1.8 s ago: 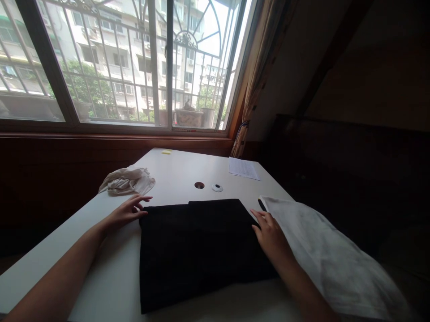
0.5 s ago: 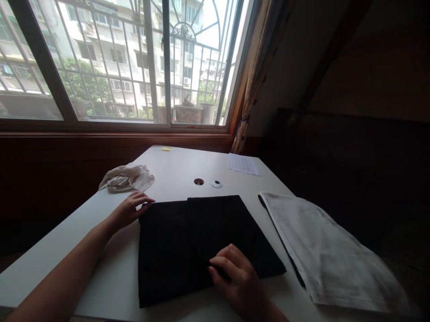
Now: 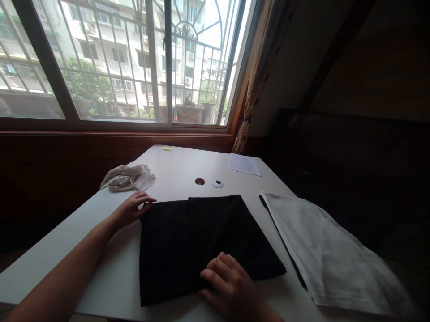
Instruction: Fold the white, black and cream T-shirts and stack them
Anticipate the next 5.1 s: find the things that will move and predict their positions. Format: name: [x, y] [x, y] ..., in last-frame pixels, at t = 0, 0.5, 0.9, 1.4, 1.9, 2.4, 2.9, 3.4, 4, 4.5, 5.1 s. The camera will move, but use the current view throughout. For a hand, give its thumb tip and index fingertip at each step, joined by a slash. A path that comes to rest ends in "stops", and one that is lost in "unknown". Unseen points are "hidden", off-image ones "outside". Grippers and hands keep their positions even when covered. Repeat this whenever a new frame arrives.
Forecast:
black T-shirt: [202, 241] [203, 241] [202, 241] [202, 236] [190, 232] [185, 240] [187, 245] [188, 245] [187, 251] [194, 247] [195, 247]
left hand: [152, 205]/[157, 203] [187, 201]/[187, 201] [196, 200]/[193, 200] [191, 186]/[187, 184] [154, 188]/[155, 186] [152, 201]/[152, 198] [153, 201]/[154, 197] [153, 200]/[155, 197] [225, 222]/[233, 211] [230, 211]/[235, 203] [225, 201]/[228, 193]
right hand: [203, 289]/[202, 279] [206, 283]/[202, 277] [208, 284]/[203, 277] [204, 277]/[199, 272] [151, 284]/[148, 283] [180, 279]/[181, 268] [261, 267]/[250, 261] [263, 279]/[256, 280] [220, 281]/[211, 250] [233, 316]/[215, 275] [246, 310]/[232, 302]

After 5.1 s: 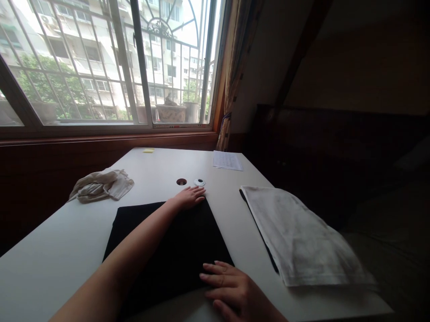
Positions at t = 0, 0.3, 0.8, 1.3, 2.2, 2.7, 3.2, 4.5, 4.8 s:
black T-shirt: [171, 250] [165, 251] [166, 241] [164, 249] [175, 245] [185, 244] [186, 240] [184, 236] [183, 234]
left hand: [205, 199]/[208, 190] [204, 224]/[215, 211] [214, 308]/[231, 261] [166, 214]/[172, 204] [137, 221]/[143, 211] [134, 244]/[154, 217] [160, 209]/[159, 197] [156, 210]/[152, 193] [155, 210]/[151, 193]
right hand: [216, 307]/[204, 301] [245, 270]/[236, 282] [248, 255]/[239, 250] [229, 260]/[225, 261] [234, 231]/[231, 210] [228, 200]/[223, 191] [223, 205]/[229, 196] [207, 211]/[213, 191] [205, 207]/[215, 193]

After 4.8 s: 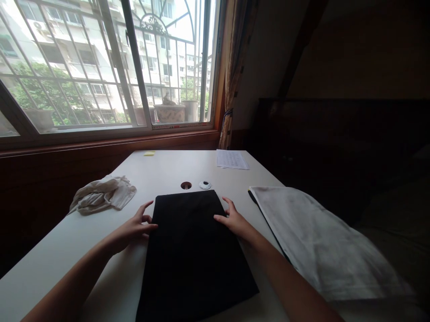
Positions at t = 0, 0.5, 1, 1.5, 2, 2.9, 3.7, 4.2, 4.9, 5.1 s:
black T-shirt: [192, 246] [197, 249] [219, 253] [273, 238] [336, 216] [321, 231] [319, 237] [326, 239] [312, 236] [308, 233]
left hand: [161, 222]/[154, 202] [163, 224]/[158, 202] [187, 237]/[186, 207] [233, 218]/[226, 183] [287, 191]/[272, 164] [316, 263]/[316, 255] [317, 283]/[327, 279] [320, 285]/[328, 291] [327, 314]/[327, 274] [320, 302]/[323, 273]
right hand: [215, 214]/[223, 197] [219, 230]/[220, 201] [246, 244]/[244, 215] [306, 217]/[297, 192] [370, 200]/[364, 180] [363, 233]/[355, 225] [367, 239]/[365, 230] unknown

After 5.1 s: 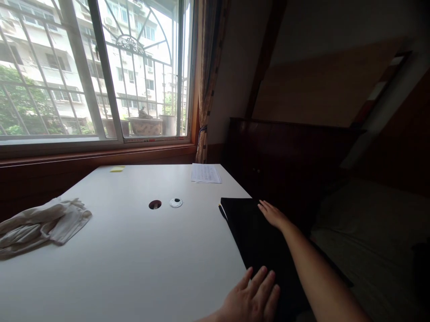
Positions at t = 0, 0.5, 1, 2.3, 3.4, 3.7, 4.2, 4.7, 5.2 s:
cream T-shirt: [44, 227] [44, 227] [44, 227] hidden [76, 233] [130, 252] [156, 253] [137, 253] [123, 267]
left hand: outside/[278, 288] [268, 294]/[260, 297] outside unknown
right hand: [260, 205]/[261, 201] [235, 209]/[234, 202] [206, 234]/[206, 221] unknown

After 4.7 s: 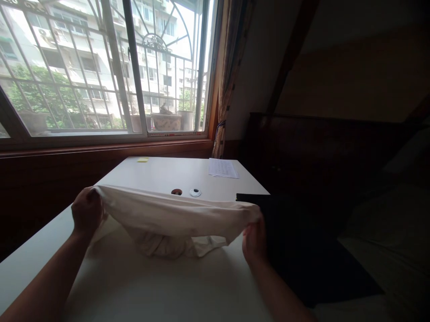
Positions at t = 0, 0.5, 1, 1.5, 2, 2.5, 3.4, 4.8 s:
cream T-shirt: [175, 222] [166, 231] [162, 259] [153, 266] [165, 247] [158, 231] [166, 231] [180, 221]
left hand: [101, 196]/[105, 190] [156, 216]/[162, 213] [168, 252]/[176, 249] [174, 232]/[186, 222] [148, 210]/[147, 210] [143, 210]/[145, 199] [143, 213]/[144, 199] [116, 191]/[116, 188]
right hand: [251, 214]/[251, 206] [214, 240]/[211, 240] [195, 264]/[194, 244] [199, 274]/[195, 283] [225, 236]/[219, 239] [206, 246]/[202, 239] [219, 233]/[216, 233] [229, 226]/[226, 226]

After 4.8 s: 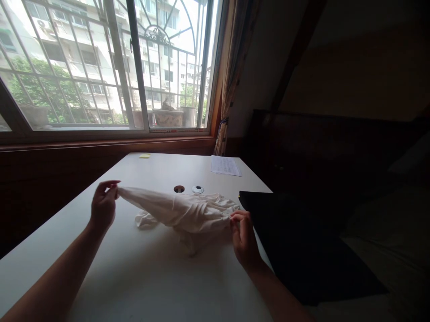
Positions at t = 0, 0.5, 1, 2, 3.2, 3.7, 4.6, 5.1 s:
cream T-shirt: [185, 217] [181, 229] [179, 229] [169, 241] [162, 236] [167, 238] [169, 248] [170, 253]
left hand: [119, 186]/[119, 184] [156, 211]/[157, 200] [134, 202]/[138, 193] [135, 200]/[135, 197] [116, 199]/[118, 196] [125, 207]/[130, 208] [150, 226]/[150, 227] [154, 223]/[150, 224]
right hand: [234, 223]/[231, 223] [220, 235]/[218, 222] [214, 246]/[205, 237] [213, 231]/[213, 237] [251, 212]/[250, 213] [246, 213]/[244, 214] [221, 227]/[219, 227] [220, 230]/[220, 233]

